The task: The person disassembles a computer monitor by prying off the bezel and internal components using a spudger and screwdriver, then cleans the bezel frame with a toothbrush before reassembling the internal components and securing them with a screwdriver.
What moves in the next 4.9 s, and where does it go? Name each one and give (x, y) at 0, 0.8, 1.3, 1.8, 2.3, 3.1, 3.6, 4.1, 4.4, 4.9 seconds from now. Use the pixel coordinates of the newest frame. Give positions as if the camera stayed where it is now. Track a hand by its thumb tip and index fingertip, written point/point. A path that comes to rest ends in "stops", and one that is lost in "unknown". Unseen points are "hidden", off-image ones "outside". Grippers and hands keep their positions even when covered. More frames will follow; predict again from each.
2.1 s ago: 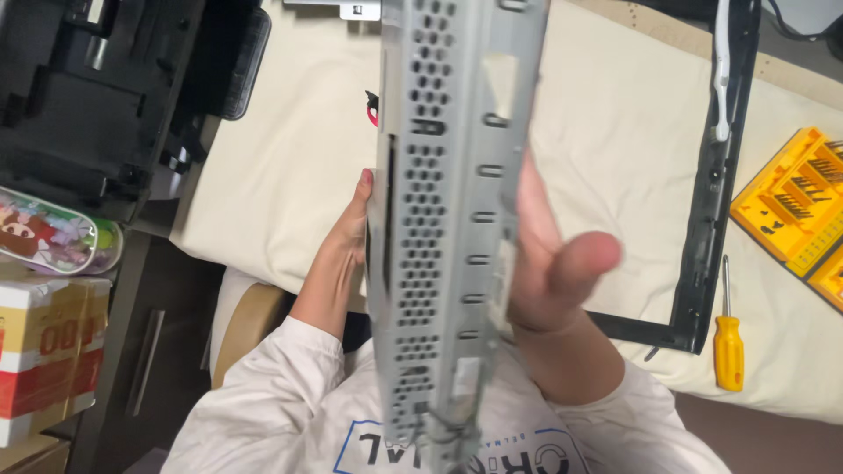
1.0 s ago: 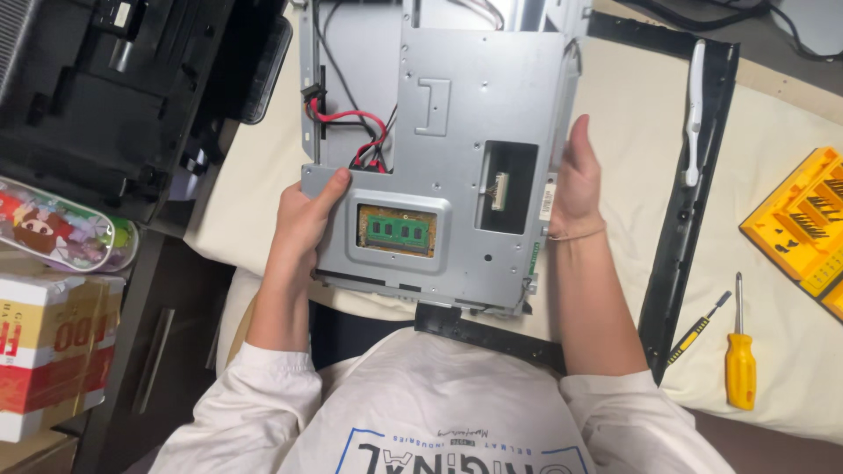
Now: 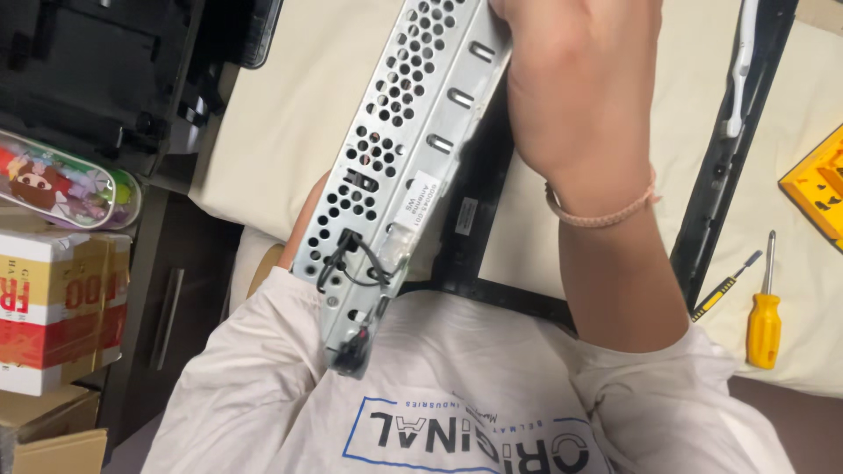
LCD panel in metal chassis: (415, 118) (362, 95) (310, 104) (326, 90) (316, 82) (354, 67) (365, 81) (362, 116) (356, 127) (356, 124)
black plastic bezel frame: (606, 125) (606, 125) (606, 125) (610, 160) (632, 155) (650, 161) (648, 149) (624, 193) stops
left hand: (369, 104)/(410, 130) (253, 85)/(278, 78) (283, 223)/(199, 169) (233, 211)/(205, 161) (223, 195)/(221, 157) (238, 178)/(243, 147) (255, 165)/(265, 139) (256, 153)/(265, 139) (250, 151)/(250, 148) (314, 188)/(227, 206)
right hand: (559, 21)/(552, 41) outside/(494, 0) unknown

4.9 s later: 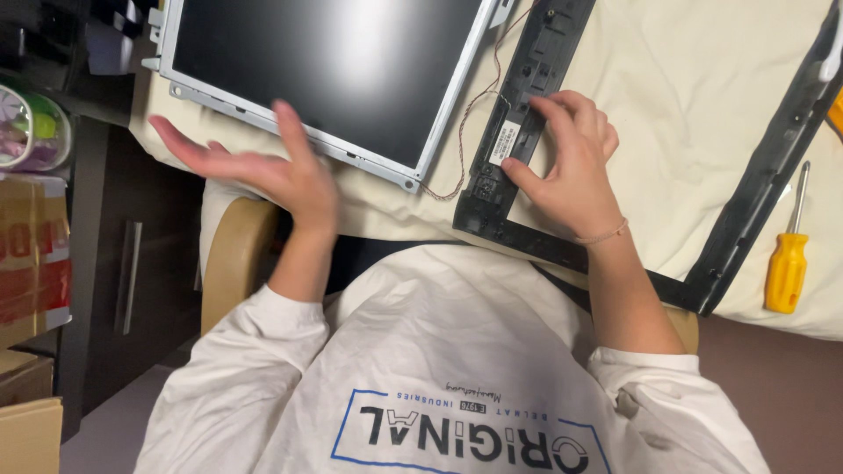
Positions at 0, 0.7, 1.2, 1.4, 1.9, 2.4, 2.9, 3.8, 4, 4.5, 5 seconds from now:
black plastic bezel frame: (672, 99) (669, 86) (670, 94) (670, 94) (670, 94) (670, 94) (670, 94) (685, 84) (689, 86) (685, 91) (666, 104)
left hand: (288, 104)/(178, 125) (516, 200)/(497, 122) (483, 241)/(485, 214) (496, 232)/(482, 189) (495, 229)/(480, 180) (492, 236)/(481, 182) (491, 236)/(483, 183) (491, 204)/(493, 175) (486, 208)/(489, 178) (489, 206)/(488, 176) (503, 213)/(485, 173)
right hand: (509, 160)/(532, 104) (540, 120)/(527, 109) (518, 154)/(504, 125) (510, 143)/(492, 148) (498, 162)/(493, 157) (500, 158)/(498, 156) (506, 159)/(499, 159) (488, 173)/(492, 166) (491, 176)/(498, 171) (493, 178)/(495, 173) (539, 123)/(532, 108)

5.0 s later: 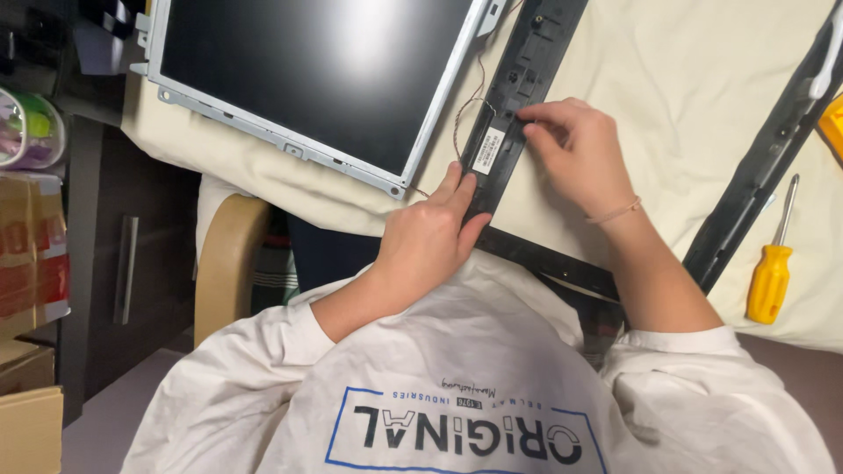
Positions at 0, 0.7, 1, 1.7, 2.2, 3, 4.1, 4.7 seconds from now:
left hand: (488, 218)/(472, 177) (502, 160)/(484, 128) (512, 146)/(483, 121) (514, 149)/(486, 117) (519, 146)/(497, 102) (518, 146)/(511, 117) (493, 174)/(485, 132) (499, 177)/(497, 134)
right hand: (529, 127)/(522, 111) (532, 136)/(517, 117) (540, 124)/(526, 108) (525, 94)/(511, 113) (524, 102)/(510, 115) (704, 196)/(699, 180) (526, 163)/(508, 114) (535, 172)/(533, 100)

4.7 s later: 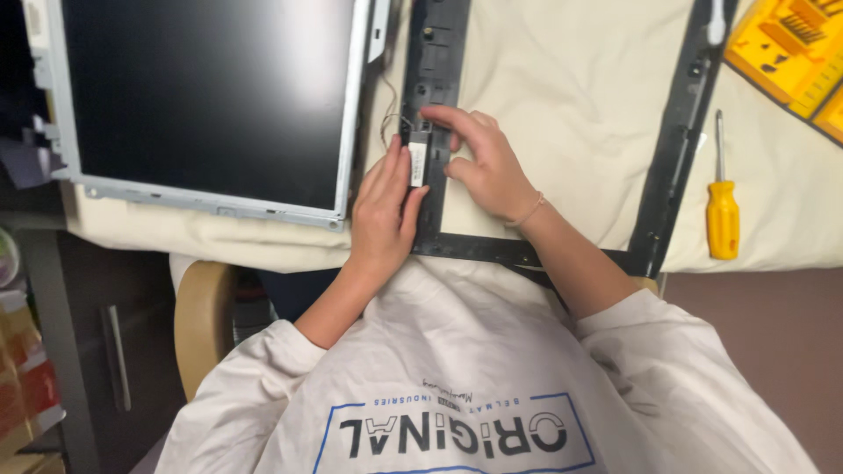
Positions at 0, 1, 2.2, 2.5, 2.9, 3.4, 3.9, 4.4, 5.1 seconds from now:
yellow and black spudger: hidden hidden (485, 133) (484, 147) (474, 157) (479, 156) (477, 163) (475, 148) (473, 143)
small black wired speaker: (418, 162) (418, 162) (418, 162) (418, 162) (418, 162) (418, 162) (388, 187) (394, 187) (404, 190)
left hand: (425, 187)/(408, 149) (406, 195)/(392, 157) (405, 179)/(379, 169) (409, 181)/(383, 161) (416, 175)/(384, 156) (416, 191)/(383, 192) (406, 185)/(386, 190) (407, 186)/(385, 191) (413, 191)/(395, 179)

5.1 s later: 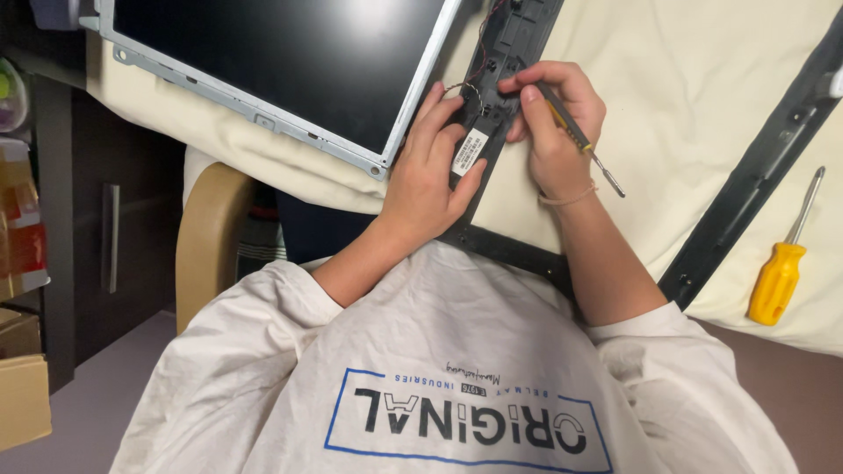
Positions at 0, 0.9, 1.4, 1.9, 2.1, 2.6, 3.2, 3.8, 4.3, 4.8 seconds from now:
yellow and black spudger: (566, 122) (524, 215) (517, 213) (515, 213) (526, 211) (494, 182) (492, 190) (510, 158) (645, 106) (775, 158)
small black wired speaker: (470, 150) (470, 149) (470, 149) (470, 149) (470, 149) (461, 150) (464, 160) (463, 139) (570, 58) (692, 86)
left hand: (480, 155)/(465, 135) (437, 201)/(435, 171) (436, 198)/(442, 172) (437, 196)/(441, 172) (450, 186)/(444, 172) (438, 179)/(440, 175) (441, 177)/(443, 170) (448, 190)/(426, 159) (450, 202)/(441, 182) (420, 190)/(429, 155)
right hand: (529, 83)/(526, 78) (477, 191)/(485, 184) (470, 193)/(473, 186) (466, 190)/(471, 184) (481, 186)/(483, 179) (469, 158)/(480, 176) (469, 167)/(494, 187) (471, 144)/(490, 147) (587, 76)/(645, 64) (721, 107)/(778, 107)

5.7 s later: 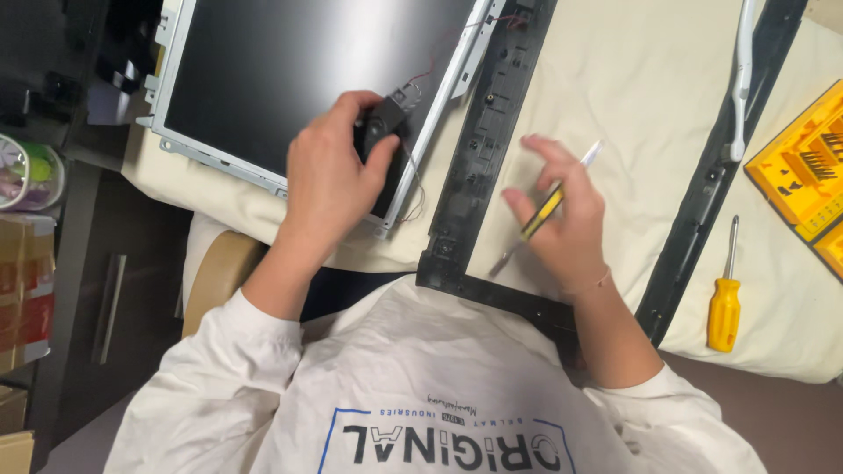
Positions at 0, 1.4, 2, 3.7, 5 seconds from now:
yellow and black spudger: (545, 209) (682, 53) (587, 54) (583, 63) (610, 53)
small black wired speaker: (382, 124) hidden hidden hidden (342, 95)
left hand: (394, 145)/(379, 105) outside (515, 17)/outside (526, 44)/(530, 21) (540, 13)/outside
right hand: (500, 195)/(536, 192) (637, 21)/(620, 7) (559, 32)/(573, 30) (546, 33)/(557, 45) (591, 27)/(605, 18)

